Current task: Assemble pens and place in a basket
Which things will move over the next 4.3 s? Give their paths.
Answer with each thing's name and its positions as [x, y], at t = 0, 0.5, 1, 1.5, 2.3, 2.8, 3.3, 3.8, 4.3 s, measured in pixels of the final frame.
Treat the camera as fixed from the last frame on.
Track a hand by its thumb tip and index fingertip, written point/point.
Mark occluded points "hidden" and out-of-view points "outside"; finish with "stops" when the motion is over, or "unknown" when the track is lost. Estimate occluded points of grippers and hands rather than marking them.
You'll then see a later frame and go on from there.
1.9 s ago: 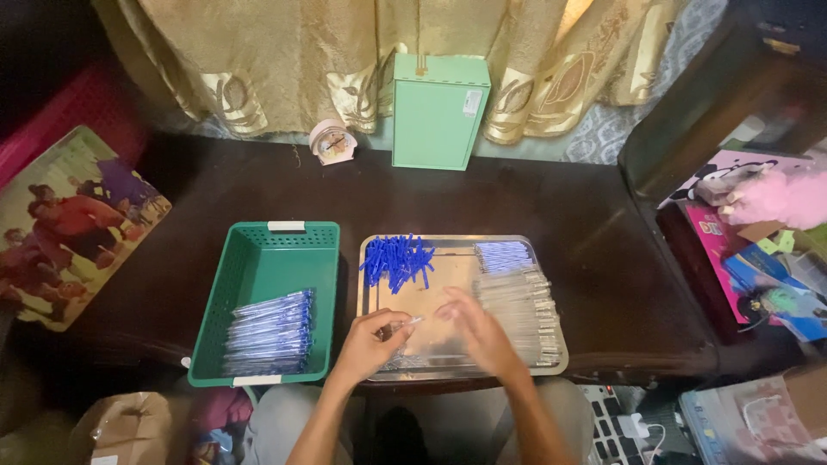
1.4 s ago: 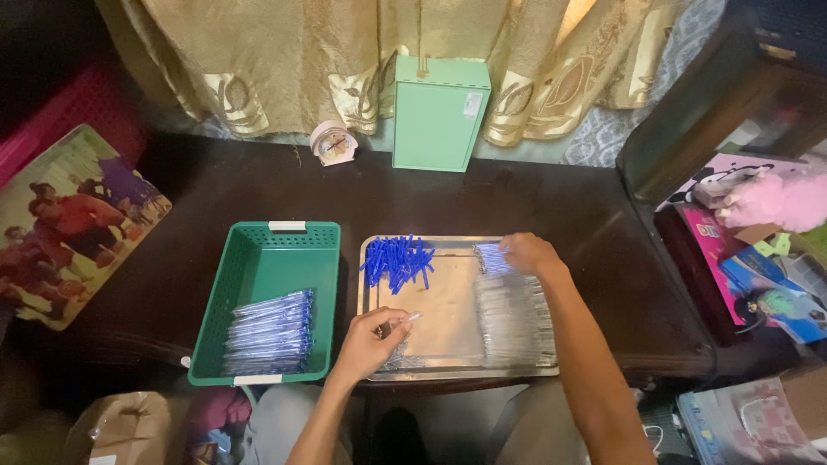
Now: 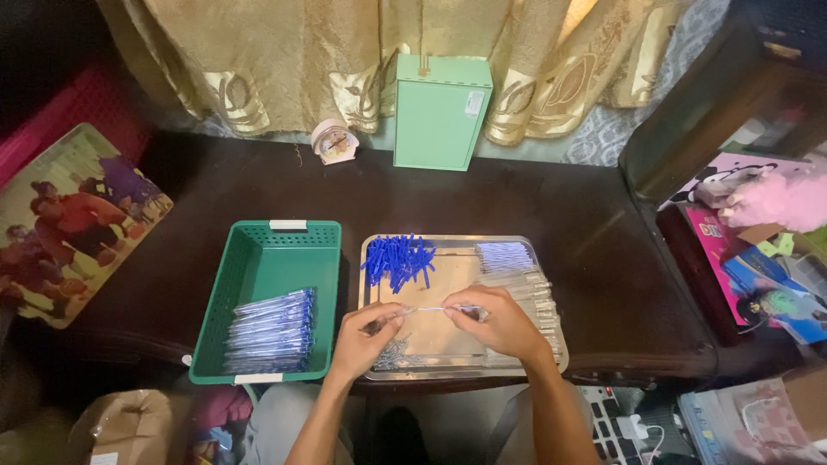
pen ink refill: [446, 307] [442, 309] [445, 307] [424, 307] [408, 308] [408, 308] hidden hidden hidden
blue pen plunger: hidden hidden hidden hidden hidden [414, 239] [438, 278] [439, 300] [439, 308]
right hand: [449, 316]/[443, 306] [450, 317]/[445, 308] [450, 313]/[450, 293] [452, 298]/[445, 294] [418, 239]/[426, 246] [413, 238]/[420, 236] [453, 271]/[448, 275] [454, 294]/[454, 301] [452, 304]/[451, 310]

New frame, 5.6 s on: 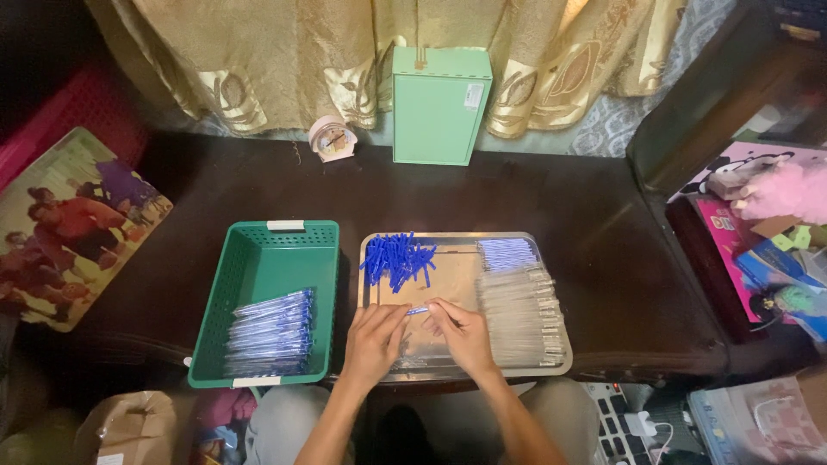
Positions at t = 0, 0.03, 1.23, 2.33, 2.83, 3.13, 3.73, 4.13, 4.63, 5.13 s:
clear pen barrel: [406, 314] [406, 314] [273, 311] hidden hidden hidden hidden hidden hidden hidden
clear pen barrel: hidden hidden hidden hidden hidden hidden hidden hidden [530, 283] [470, 274]
left hand: [405, 320]/[407, 306] [405, 320]/[407, 306] [285, 329]/[291, 325] [264, 343]/[279, 331] [338, 310]/[345, 296] [465, 296]/[464, 290] [537, 311]/[535, 299] [541, 314]/[535, 300] [547, 305]/[544, 299] [482, 286]/[478, 278]
right hand: [433, 309]/[426, 302] [433, 309]/[426, 302] [479, 289]/[471, 291] [480, 291]/[472, 293] [555, 278]/[546, 279] [588, 280]/[578, 279] [591, 280]/[581, 279] [588, 279]/[579, 279] [593, 280]/[583, 280] [548, 287]/[544, 284]

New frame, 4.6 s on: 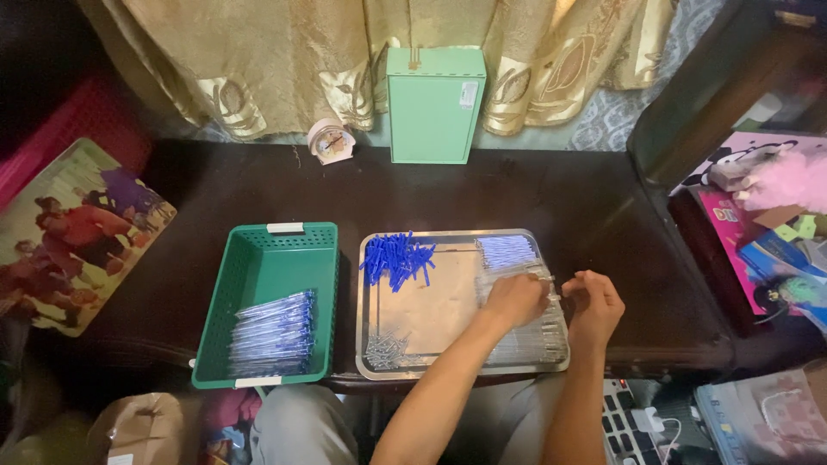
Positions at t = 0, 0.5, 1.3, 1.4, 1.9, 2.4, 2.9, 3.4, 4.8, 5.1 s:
clear pen barrel: [527, 280] [466, 272] [400, 313] [400, 313] [398, 313] [397, 313] [396, 316] [400, 319] [399, 320] [392, 313]
small metal spring: hidden hidden hidden hidden [408, 351] [416, 346] [428, 328] [424, 313] hidden hidden
left hand: [545, 302]/[541, 296] [477, 284]/[474, 276] [405, 313]/[407, 304] [405, 313]/[407, 304] [406, 313]/[405, 303] [405, 313]/[404, 304] [405, 316]/[404, 306] [411, 324]/[410, 309] [408, 321]/[408, 310] [398, 315]/[402, 306]
right hand: [589, 276]/[580, 277] [544, 284]/[540, 281] [411, 366]/[411, 355] [413, 366]/[413, 356] [412, 362]/[413, 353] [420, 349]/[423, 346] [435, 323]/[432, 317] [439, 314]/[431, 310] [494, 237]/[491, 231] [511, 243]/[506, 240]

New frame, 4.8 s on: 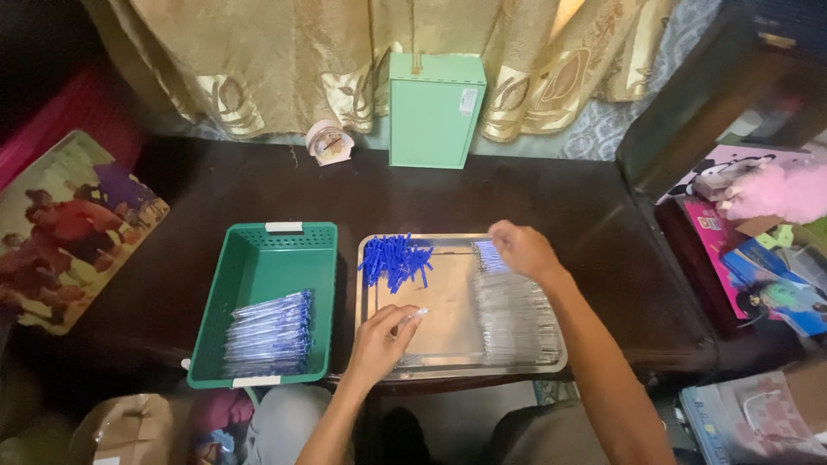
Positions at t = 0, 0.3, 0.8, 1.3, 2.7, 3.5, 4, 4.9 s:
clear pen barrel: [407, 319] [400, 312] [403, 315] [405, 315] [400, 307] [403, 312] [398, 305] [400, 305]
pen ink refill: hidden hidden [497, 241] [497, 242] [457, 296] [437, 303] [407, 298] [409, 301]
left hand: [416, 320]/[415, 309] [406, 314]/[410, 305] [409, 317]/[412, 307] [412, 317]/[414, 306] [405, 311]/[405, 298] [410, 317]/[411, 300] [396, 312]/[398, 297] [396, 314]/[400, 299]
right hand: [497, 239]/[494, 234] [512, 246]/[506, 243] [507, 250]/[503, 247] [503, 248]/[502, 243] [460, 300]/[456, 298] [453, 308]/[449, 285] [441, 282]/[440, 263] [419, 267]/[416, 266]

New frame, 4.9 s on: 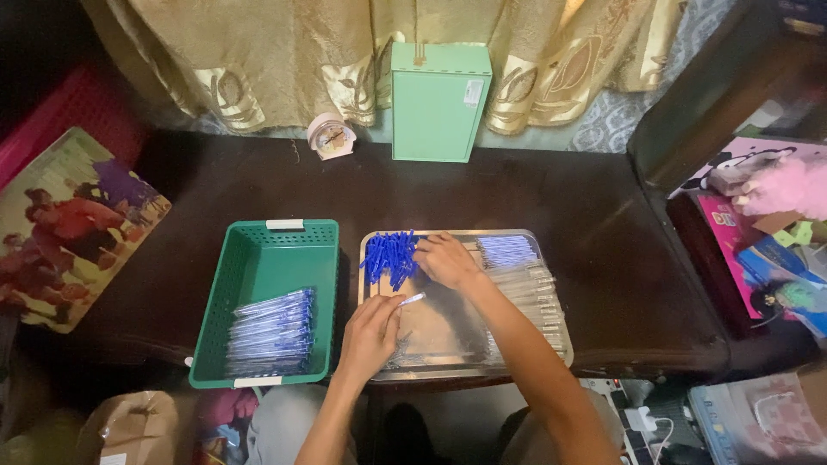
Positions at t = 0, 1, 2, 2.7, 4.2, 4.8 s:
clear pen barrel: [402, 304] [399, 303] [411, 312] [416, 317] [266, 321] hidden
blue pen plunger: hidden [428, 265] [445, 305] [435, 314] hidden hidden
left hand: [397, 312]/[402, 297] [394, 313]/[400, 297] [410, 320]/[413, 309] [417, 323]/[419, 311] [276, 327]/[281, 320] [273, 344]/[277, 344]
right hand: [422, 264]/[419, 263] [427, 267]/[426, 260] [440, 305]/[442, 308] [437, 312]/[439, 311] [453, 314]/[455, 313] [502, 284]/[501, 287]

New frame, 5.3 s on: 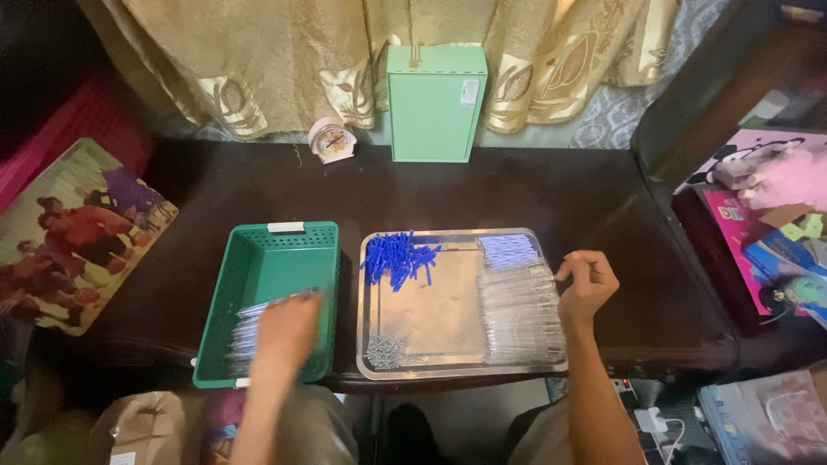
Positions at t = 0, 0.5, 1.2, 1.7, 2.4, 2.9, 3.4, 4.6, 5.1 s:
clear pen barrel: hidden hidden [523, 268] [435, 289] [397, 291] [394, 292] [387, 289] [393, 293] [394, 294]
left hand: [309, 318]/[317, 306] [522, 277]/[523, 270] [521, 277]/[523, 273] [428, 298]/[437, 282] [394, 297]/[400, 284] [392, 295]/[397, 285] [387, 292]/[391, 283] [391, 296]/[396, 287] [394, 297]/[397, 288]
right hand: [573, 257]/[568, 259] [580, 256]/[573, 258] [576, 257]/[572, 259] [469, 302]/[464, 297] [410, 359]/[406, 343] [412, 358]/[411, 351] stops

